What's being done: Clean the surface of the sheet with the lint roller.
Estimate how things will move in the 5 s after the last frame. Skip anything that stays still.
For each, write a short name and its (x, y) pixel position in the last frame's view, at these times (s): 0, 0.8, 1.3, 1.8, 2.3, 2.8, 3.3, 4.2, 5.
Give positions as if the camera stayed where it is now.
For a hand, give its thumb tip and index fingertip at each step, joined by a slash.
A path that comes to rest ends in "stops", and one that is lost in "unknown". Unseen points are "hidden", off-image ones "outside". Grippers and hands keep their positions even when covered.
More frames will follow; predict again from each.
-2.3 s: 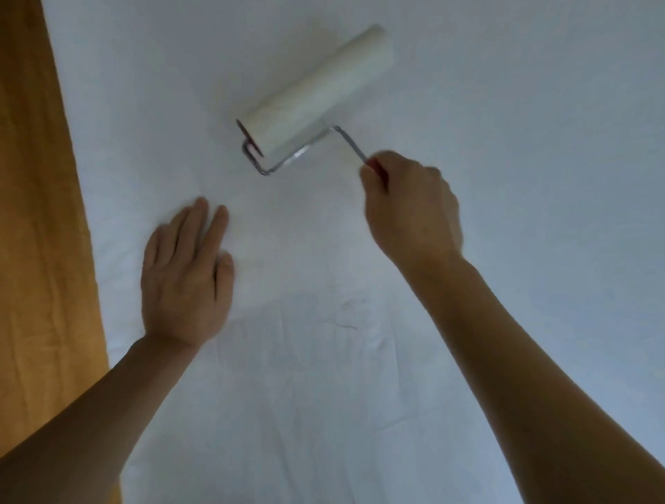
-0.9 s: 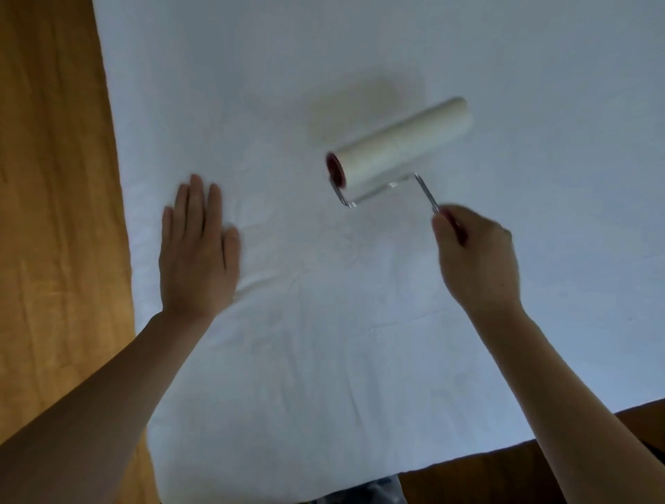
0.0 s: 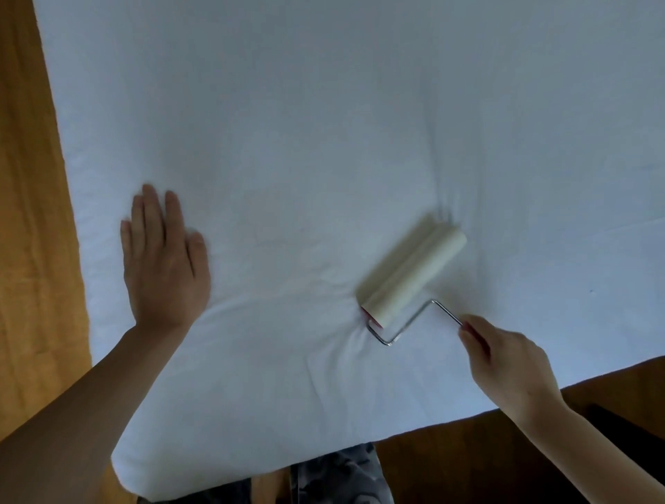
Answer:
white lint roller with red handle: (416, 275) (376, 250) (201, 235) (392, 305) (396, 307) (176, 261) (417, 355) (105, 394) (361, 349)
left hand: (187, 229)/(162, 193) (183, 268)/(164, 232) (149, 305)/(122, 273) (138, 308)/(111, 279) (168, 298)/(119, 270) (160, 339)/(122, 309) (159, 371)/(119, 354) (177, 458)/(124, 454) (198, 454)/(146, 444)
right hand: (464, 329)/(457, 329) (427, 307)/(422, 312) (271, 259)/(277, 270) (457, 348)/(461, 355) (454, 351)/(448, 355) (246, 291)/(256, 299) (480, 389)/(486, 396) (182, 382)/(203, 370) (428, 365)/(442, 367)

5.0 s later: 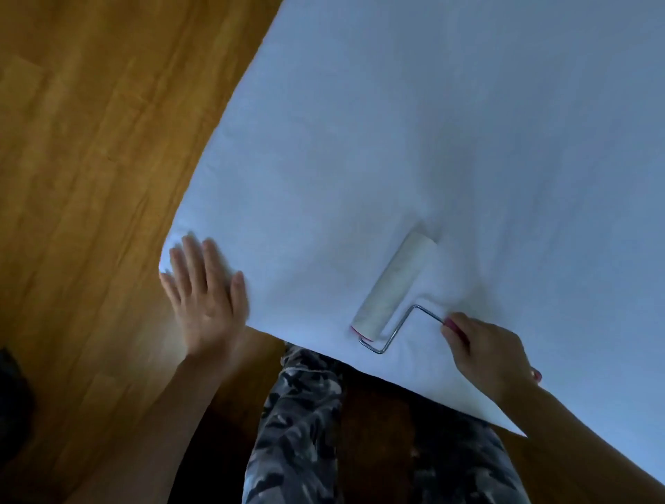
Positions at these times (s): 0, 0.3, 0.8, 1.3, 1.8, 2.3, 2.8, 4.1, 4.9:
white lint roller with red handle: (394, 287) (405, 294) (618, 406) (651, 405) (653, 154) (632, 395) outside outside outside
left hand: (235, 272)/(204, 239) (317, 295)/(284, 264) (537, 312)/(518, 280) (562, 308)/(551, 276) (536, 301)/(525, 262) (535, 343)/(519, 308) (576, 389)/(556, 349) outside outside
right hand: (446, 326)/(451, 338) (460, 327)/(457, 329) outside/(654, 428) outside outside/(637, 216) outside/(640, 462) outside outside outside

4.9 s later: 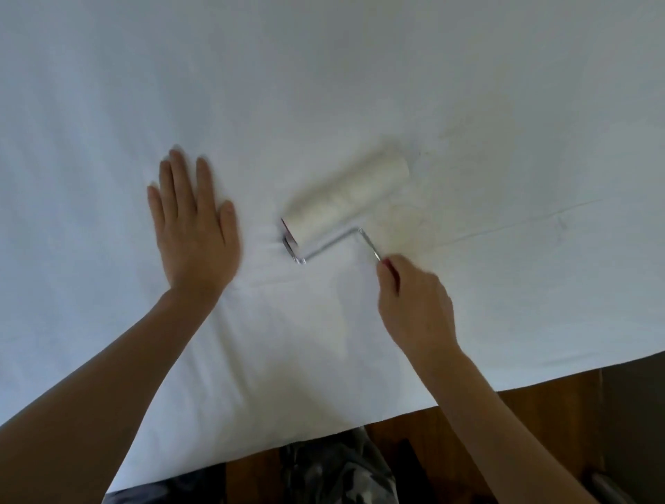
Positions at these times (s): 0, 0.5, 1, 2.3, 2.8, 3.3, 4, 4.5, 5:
white lint roller with red handle: (346, 200) (427, 337) (250, 115) (433, 68) (467, 235) (543, 330) (362, 156) (491, 339) (460, 252)
left hand: (222, 196)/(195, 155) (289, 297)/(266, 254) (279, 373)/(266, 327) (383, 340)/(376, 303) (321, 229)/(279, 200) (343, 259)/(311, 224) (334, 287)/(300, 254) (337, 287)/(301, 255) (358, 310)/(327, 274)
right hand: (388, 259)/(382, 267) (460, 410)/(454, 408) (305, 185)/(303, 199) (469, 131)/(454, 146) (505, 296)/(494, 290) (595, 388)/(563, 393) (405, 207)/(401, 215) (540, 402)/(530, 397) (511, 312)/(499, 316)

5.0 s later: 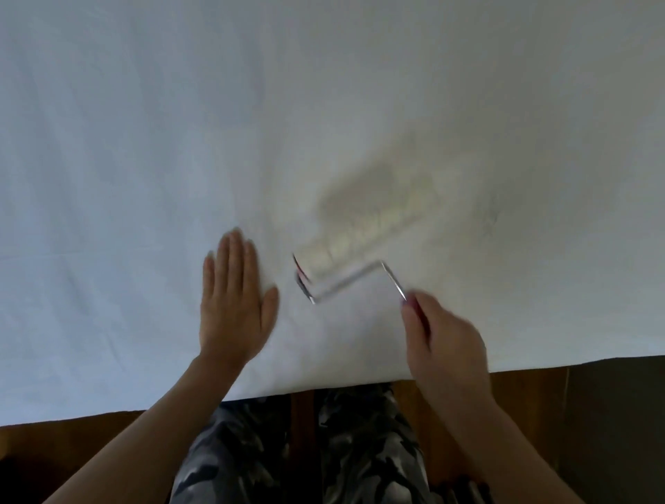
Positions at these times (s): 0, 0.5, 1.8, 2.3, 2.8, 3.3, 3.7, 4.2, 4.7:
white lint roller with red handle: (366, 230) (285, 125) (500, 112) (512, 311) (522, 290) (482, 114) (508, 322) (491, 242) (349, 109)
left hand: (270, 280)/(241, 240) (352, 418)/(362, 388) (395, 225)/(381, 183) (393, 225)/(384, 184) (395, 226)/(386, 184) (390, 226)/(371, 184) (390, 225)/(370, 182) (385, 233)/(371, 188) (347, 256)/(321, 215)
right hand: (402, 295)/(399, 301) (332, 184)/(335, 192) (524, 173)/(505, 188) (539, 379)/(528, 379) (552, 360)/(542, 366) (501, 180)/(487, 192) (537, 390)/(526, 390) (523, 310)/(501, 317) (389, 183)/(368, 132)

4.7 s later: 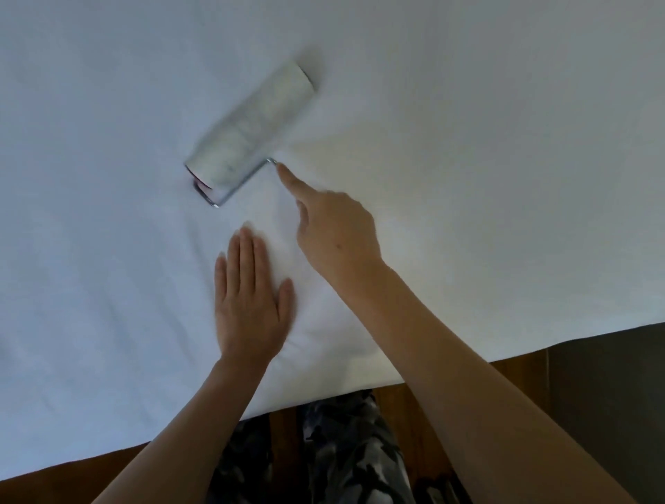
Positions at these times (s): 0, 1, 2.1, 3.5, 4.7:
white lint roller with red handle: (250, 127) (394, 281) (379, 327) outside outside
left hand: (281, 274)/(248, 235) (282, 318)/(267, 276) (183, 241)/(188, 219) (544, 156)/(522, 121) (542, 159)/(526, 120)
right hand: (307, 196)/(276, 148) (429, 364)/(427, 317) (422, 407)/(408, 353) outside outside

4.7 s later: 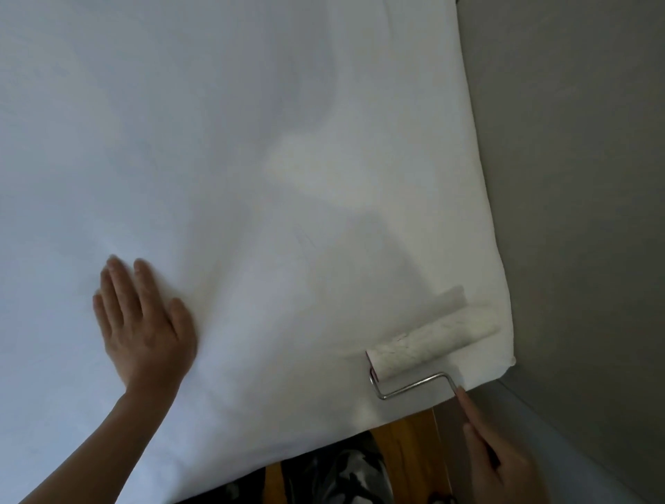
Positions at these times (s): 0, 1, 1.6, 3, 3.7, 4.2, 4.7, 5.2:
white lint roller with red handle: (433, 342) (334, 192) (345, 213) (296, 86) (354, 237) (387, 225) (313, 161) (418, 361)
left hand: (165, 297)/(131, 263) (168, 286)/(131, 256) (168, 269)/(133, 237) (150, 140)/(93, 120) (181, 174)/(143, 135) (219, 245)/(187, 204) (373, 409)/(385, 369) (331, 367)/(330, 358)
right hand: (466, 418)/(455, 381) (367, 259)/(354, 229) (376, 282)/(365, 249) (331, 160)/(328, 129) (383, 302)/(376, 271) (407, 302)/(410, 271) (348, 223)/(334, 190) (451, 434)/(446, 401)

